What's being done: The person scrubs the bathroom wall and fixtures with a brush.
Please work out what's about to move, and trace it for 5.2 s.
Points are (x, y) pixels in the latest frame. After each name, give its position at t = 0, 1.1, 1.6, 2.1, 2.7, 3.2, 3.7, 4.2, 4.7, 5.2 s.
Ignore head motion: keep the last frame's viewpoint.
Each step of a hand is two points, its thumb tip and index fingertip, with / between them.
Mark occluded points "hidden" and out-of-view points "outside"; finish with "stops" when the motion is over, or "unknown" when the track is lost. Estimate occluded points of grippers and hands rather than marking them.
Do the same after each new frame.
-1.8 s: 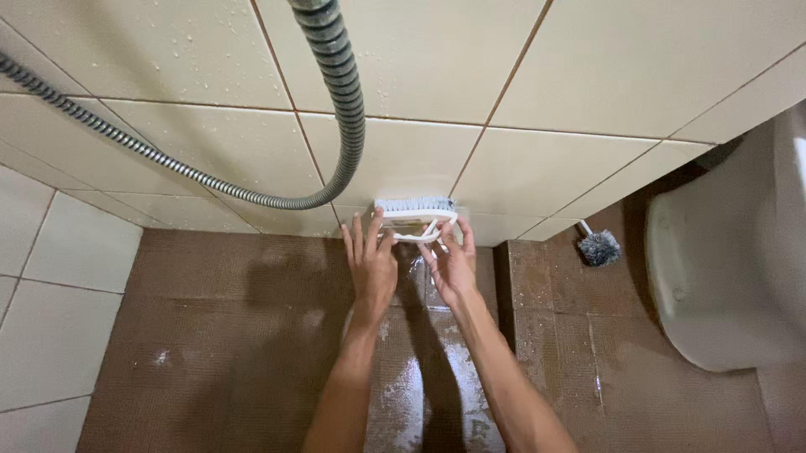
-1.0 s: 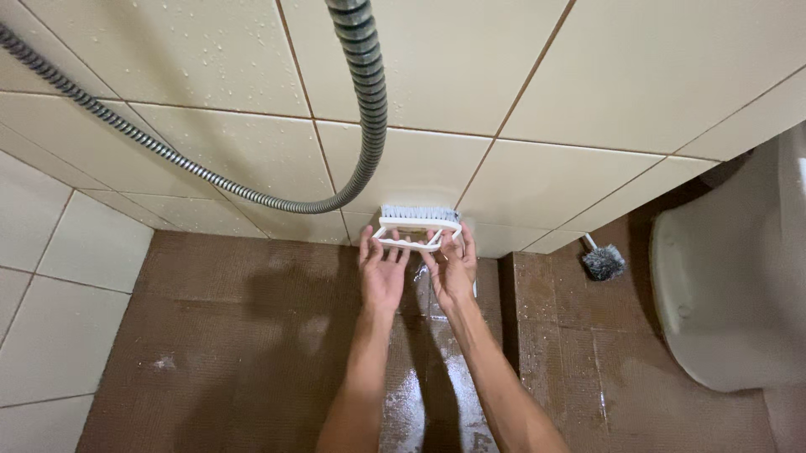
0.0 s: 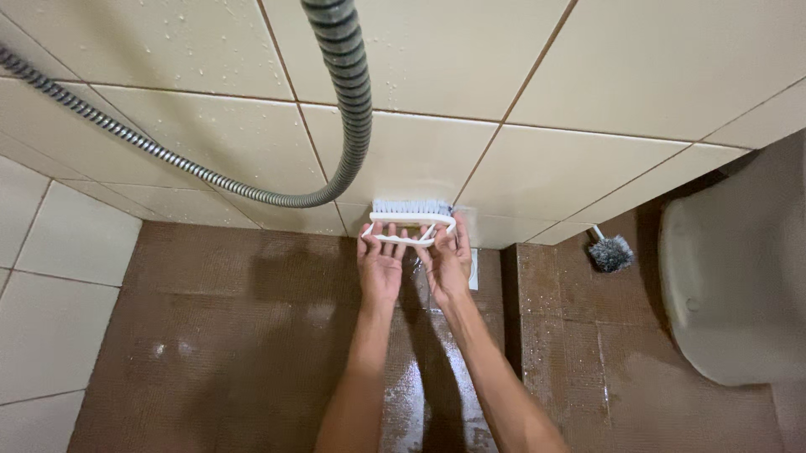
white scrub brush: (411, 219) (386, 215) (361, 211) (365, 227) (418, 237) (491, 247) (433, 246) (436, 242) (477, 244) (373, 223)
left hand: (368, 238)/(368, 226) (339, 224)/(345, 215) (313, 226)/(319, 214) (326, 242)/(328, 234) (391, 249)/(381, 238) (462, 257)/(455, 246) (403, 257)/(397, 251) (406, 252)/(400, 246) (444, 253)/(440, 245) (338, 233)/(336, 225)
right hand: (444, 233)/(455, 215) (419, 229)/(432, 211) (395, 219)/(408, 195) (393, 234)/(401, 218) (445, 241)/(451, 228) (520, 250)/(523, 238) (464, 256)/(471, 246) (467, 252)/(471, 238) (511, 254)/(517, 241) (404, 234)/(414, 220)

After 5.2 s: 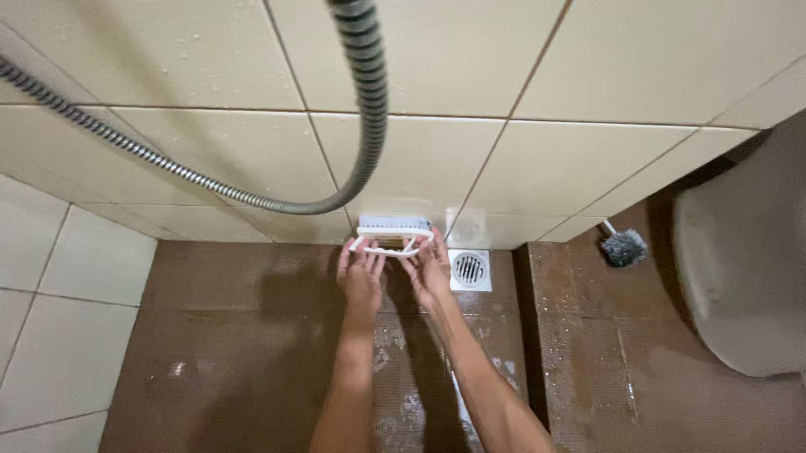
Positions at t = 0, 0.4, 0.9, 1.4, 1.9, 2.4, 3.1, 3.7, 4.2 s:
white scrub brush: (393, 234) (401, 243) (502, 264) (427, 263) (397, 259) (489, 263) (424, 254) (406, 249) (441, 244)
left hand: (359, 247)/(355, 239) (369, 257)/(365, 249) (473, 274)/(468, 265) (397, 274)/(393, 266) (365, 272)/(363, 265) (464, 280)/(455, 266) (386, 267)/(388, 258) (368, 263)/(369, 257) (403, 259)/(403, 252)
right hand: (426, 243)/(433, 228) (433, 251)/(438, 237) (535, 273)/(540, 263) (456, 269)/(461, 256) (428, 265)/(430, 252) (523, 269)/(524, 260) (456, 261)/(459, 248) (439, 258)/(444, 243) (474, 249)/(478, 234)

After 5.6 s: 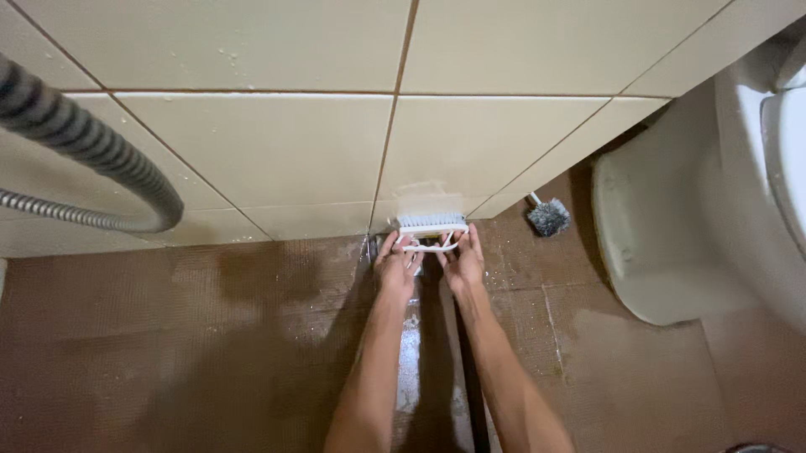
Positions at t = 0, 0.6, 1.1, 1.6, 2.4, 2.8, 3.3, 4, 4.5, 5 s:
white scrub brush: (432, 230) (314, 235) (309, 232) (417, 234) (306, 223) (269, 221) (284, 209) (384, 207) (481, 207) (488, 210)
left hand: (400, 246)/(396, 233) (264, 250)/(271, 241) (266, 250)/(265, 243) (390, 253)/(385, 241) (266, 243)/(265, 233) (229, 239)/(224, 230) (230, 226)/(229, 215) (338, 227)/(336, 215) (436, 225)/(434, 211) (455, 228)/(449, 214)
right hand: (465, 236)/(470, 225) (347, 238)/(354, 223) (343, 236)/(349, 222) (448, 241)/(453, 227) (343, 227)/(347, 211) (310, 227)/(316, 209) (332, 215)/(338, 193) (429, 215)/(435, 195) (527, 216)/(533, 196) (529, 221)/(532, 205)

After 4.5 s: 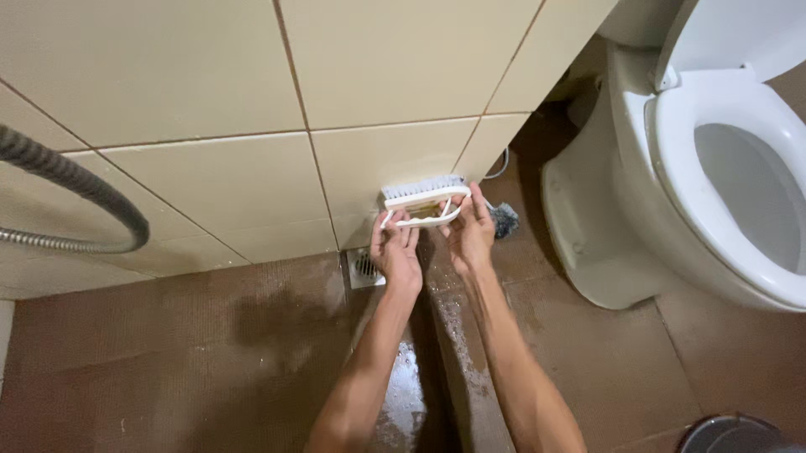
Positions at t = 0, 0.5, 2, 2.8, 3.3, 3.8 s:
white scrub brush: (426, 200) (439, 204) (296, 228) (434, 221) (447, 224) (393, 240)
left hand: (388, 223)/(386, 212) (410, 224)/(405, 213) (260, 253)/(261, 244) (408, 239)/(403, 233) (423, 239)/(419, 232) (367, 258)/(361, 251)
right hand: (466, 201)/(472, 183) (477, 207)/(481, 192) (329, 224)/(333, 210) (470, 216)/(471, 206) (482, 222)/(482, 212) (423, 234)/(422, 224)

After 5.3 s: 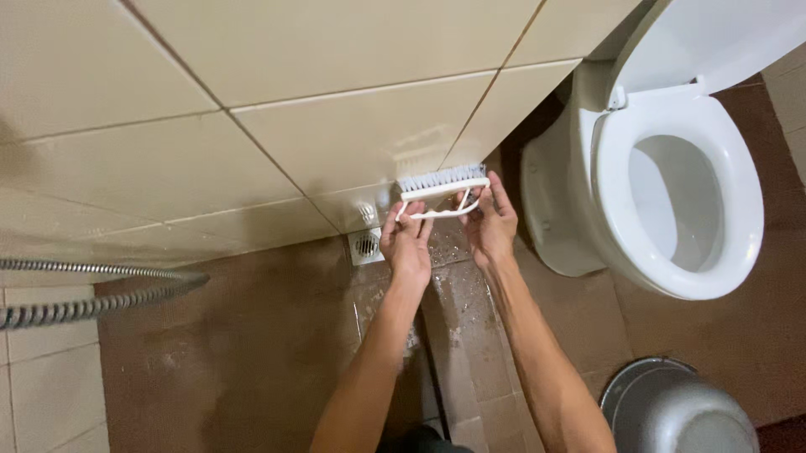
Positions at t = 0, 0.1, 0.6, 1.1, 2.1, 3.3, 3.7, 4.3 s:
white scrub brush: (443, 191) (445, 194) (443, 196) (435, 205) (436, 195) (463, 181) (481, 176) (471, 207)
left hand: (406, 214)/(403, 203) (412, 217)/(408, 204) (415, 221)/(408, 209) (403, 222)/(403, 216) (404, 220)/(401, 210) (424, 209)/(416, 201) (423, 226)/(417, 208) (419, 241)/(417, 227)
right hand: (488, 191)/(489, 175) (487, 193)/(488, 178) (481, 193)/(477, 182) (469, 202)/(469, 192) (479, 194)/(478, 179) (520, 178)/(516, 161) (559, 171)/(551, 146) (535, 205)/(528, 186)

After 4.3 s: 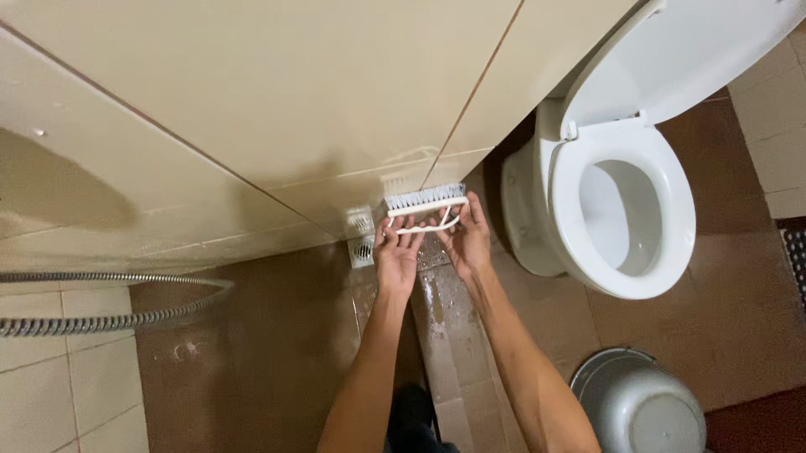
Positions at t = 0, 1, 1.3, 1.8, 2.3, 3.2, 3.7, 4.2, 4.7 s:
white scrub brush: (426, 206) (433, 203) (423, 204) (419, 209) (356, 202) (207, 242) (331, 225) (470, 221) (549, 240)
left hand: (389, 228)/(389, 218) (387, 232)/(390, 220) (385, 227)/(388, 219) (380, 231)/(383, 223) (305, 229)/(311, 219) (159, 263)/(164, 254) (283, 252)/(288, 241) (436, 247)/(424, 237) (496, 251)/(497, 240)
right hand: (466, 208)/(466, 194) (485, 204)/(484, 187) (466, 201)/(467, 183) (460, 205)/(459, 191) (409, 200)/(406, 186) (253, 237)/(254, 219) (382, 224)/(383, 205) (528, 224)/(524, 205) (604, 257)/(598, 235)

